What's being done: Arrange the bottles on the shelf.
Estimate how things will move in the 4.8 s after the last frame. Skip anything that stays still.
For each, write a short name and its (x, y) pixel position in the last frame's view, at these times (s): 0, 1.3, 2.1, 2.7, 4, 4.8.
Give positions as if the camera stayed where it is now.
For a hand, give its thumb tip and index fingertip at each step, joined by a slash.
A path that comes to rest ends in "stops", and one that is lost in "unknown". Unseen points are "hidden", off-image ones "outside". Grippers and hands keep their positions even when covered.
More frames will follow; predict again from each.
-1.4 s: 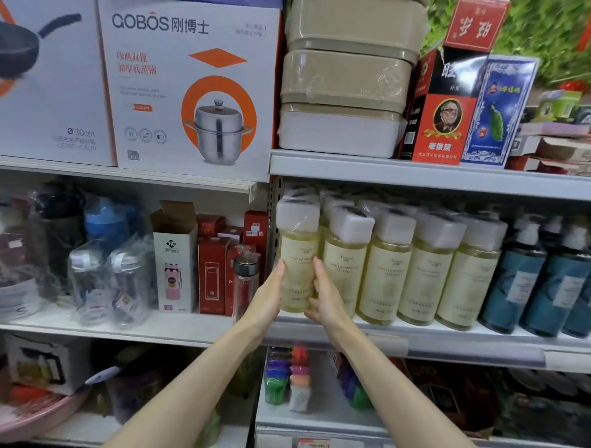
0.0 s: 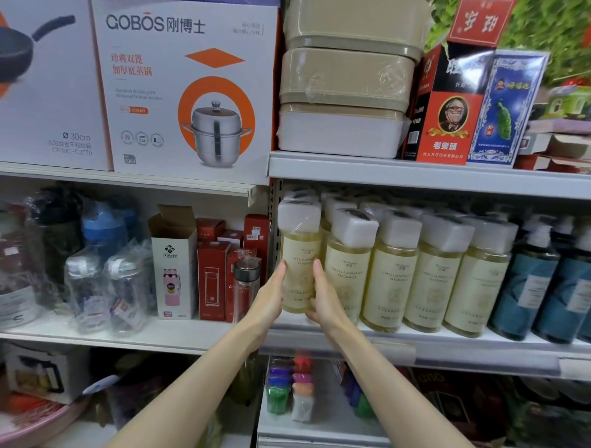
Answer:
left hand: (285, 261)/(289, 255) (283, 260)/(288, 258) (334, 273)/(331, 266) (336, 267)/(336, 260) (333, 262)/(336, 256) (336, 263)/(337, 257)
right hand: (313, 259)/(309, 254) (321, 265)/(315, 257) (371, 276)/(358, 269) (363, 266)/(353, 265) (362, 262)/(346, 261) (358, 263)/(349, 259)

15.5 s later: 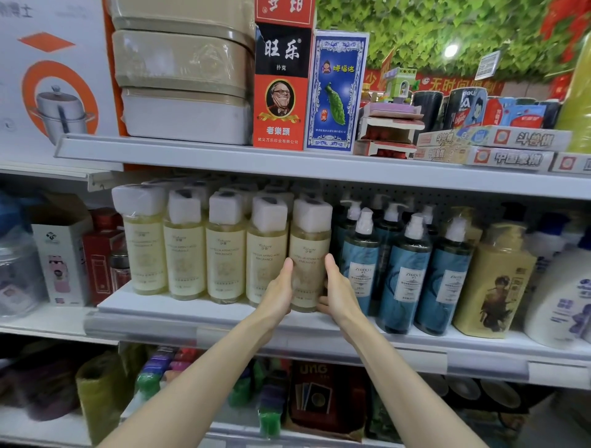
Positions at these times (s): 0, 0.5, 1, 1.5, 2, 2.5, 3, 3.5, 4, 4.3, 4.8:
left hand: (288, 256)/(298, 259) (287, 256)/(294, 258) (298, 267)/(301, 264) (341, 281)/(343, 275) (353, 276)/(356, 266) (346, 271)/(353, 264) (343, 267)/(348, 265) (340, 265)/(345, 263) (337, 264)/(342, 263) (340, 267)/(339, 268) (388, 282)/(384, 273)
right hand: (327, 252)/(314, 257) (330, 256)/(319, 259) (350, 271)/(342, 269) (387, 285)/(377, 276) (375, 275)/(368, 266) (374, 271)/(366, 267) (372, 268)/(364, 265) (371, 266)/(364, 261) (371, 265)/(362, 260) (382, 271)/(377, 264) (430, 291)/(427, 279)

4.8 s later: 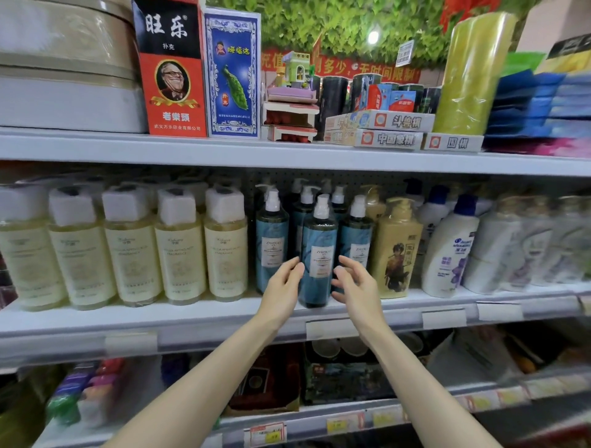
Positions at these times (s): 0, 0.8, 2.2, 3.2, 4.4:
teal pump bottle: (318, 256) (317, 254) (312, 245) stops
left hand: (300, 261)/(299, 253) (311, 266)/(300, 255) (305, 258)/(296, 250) (303, 255)/(293, 246) (351, 265)/(333, 252)
right hand: (337, 265)/(335, 254) (336, 256)/(333, 245) (327, 248)/(317, 243) (321, 247)/(314, 242) (369, 251)/(367, 240)

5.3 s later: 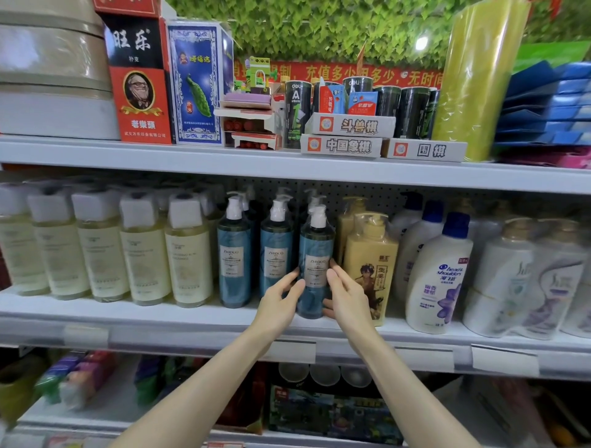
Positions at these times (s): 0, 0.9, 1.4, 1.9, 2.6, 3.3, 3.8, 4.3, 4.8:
left hand: (303, 278)/(298, 266) (303, 274)/(299, 263) (302, 272)/(299, 262) (304, 271)/(300, 262) (318, 276)/(314, 270) (358, 290)/(340, 273) (357, 294)/(344, 280) (357, 294)/(344, 279) (353, 289)/(340, 274)
right hand: (324, 265)/(328, 260) (327, 263)/(320, 259) (326, 262)/(320, 262) (324, 261)/(323, 256) (352, 282)/(347, 273) (384, 283)/(400, 266) (382, 275)/(381, 271) (384, 279)/(378, 275) (383, 280)/(382, 269)

